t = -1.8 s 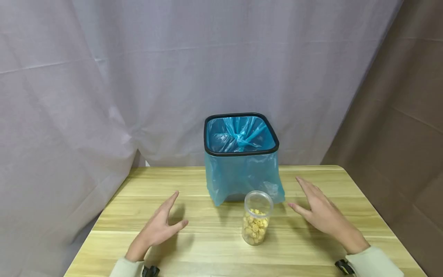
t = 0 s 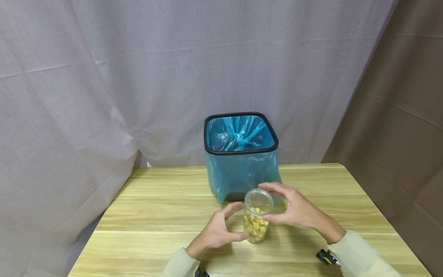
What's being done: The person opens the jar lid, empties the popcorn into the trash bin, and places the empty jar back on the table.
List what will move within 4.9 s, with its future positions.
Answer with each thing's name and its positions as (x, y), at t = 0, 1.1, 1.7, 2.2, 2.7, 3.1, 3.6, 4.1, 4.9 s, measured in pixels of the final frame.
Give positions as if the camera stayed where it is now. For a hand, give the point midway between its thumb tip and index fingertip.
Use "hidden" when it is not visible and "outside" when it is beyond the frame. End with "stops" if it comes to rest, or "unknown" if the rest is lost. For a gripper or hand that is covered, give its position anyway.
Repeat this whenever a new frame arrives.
clear plastic jar: (257, 219) (255, 218) (246, 215) (234, 217) (230, 218) (230, 219) (230, 221) (228, 228) (227, 224)
clear round jar lid: (259, 202) (258, 202) (254, 203) (251, 208) (250, 209) (250, 211) (251, 214) (250, 218) (248, 214)
yellow popcorn: (255, 225) (253, 224) (242, 220) (229, 220) (225, 221) (225, 222) (226, 224) (223, 231) (223, 227)
left hand: (253, 216) (270, 216) (259, 216) (245, 219) (240, 218) (240, 220) (242, 225) (242, 232) (239, 228)
right hand: (268, 201) (261, 203) (256, 204) (255, 206) (254, 209) (254, 212) (254, 217) (254, 219) (251, 214)

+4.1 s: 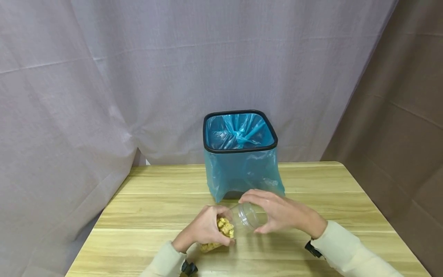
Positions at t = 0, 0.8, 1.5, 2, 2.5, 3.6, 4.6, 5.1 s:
clear plastic jar: (228, 225) (226, 222) (226, 222) (228, 222) (228, 222) (228, 224) (213, 227) (204, 227)
clear round jar lid: (249, 216) (247, 212) (247, 212) (249, 214) (249, 212) (253, 213) (268, 224) (267, 232)
yellow popcorn: (222, 229) (222, 225) (222, 225) (224, 225) (224, 225) (223, 228) (208, 230) (199, 231)
left hand: (241, 230) (238, 226) (238, 226) (239, 225) (240, 225) (239, 228) (226, 227) (217, 229)
right hand: (254, 217) (251, 212) (252, 210) (252, 214) (254, 210) (259, 212) (269, 222) (271, 229)

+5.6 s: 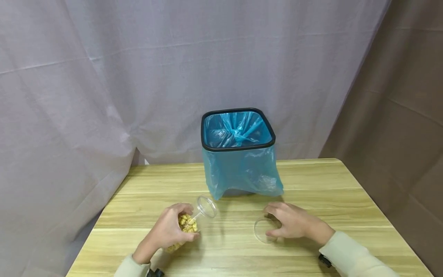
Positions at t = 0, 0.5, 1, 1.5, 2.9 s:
clear plastic jar: (191, 222) (171, 205) (160, 180) (168, 156) (186, 126)
yellow popcorn: (186, 225) (167, 209) (156, 184) (164, 159) (186, 128)
left hand: (204, 220) (186, 204) (174, 180) (179, 159) (192, 129)
right hand: (272, 220) (291, 190) (289, 143) (275, 129) unknown

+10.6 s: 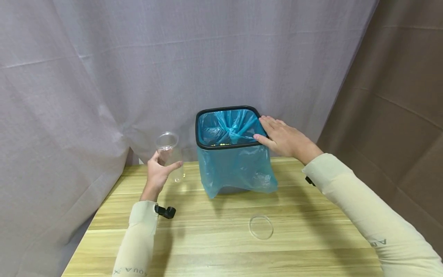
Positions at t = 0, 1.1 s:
clear plastic jar: (172, 157) (184, 182)
left hand: (185, 155) (197, 179)

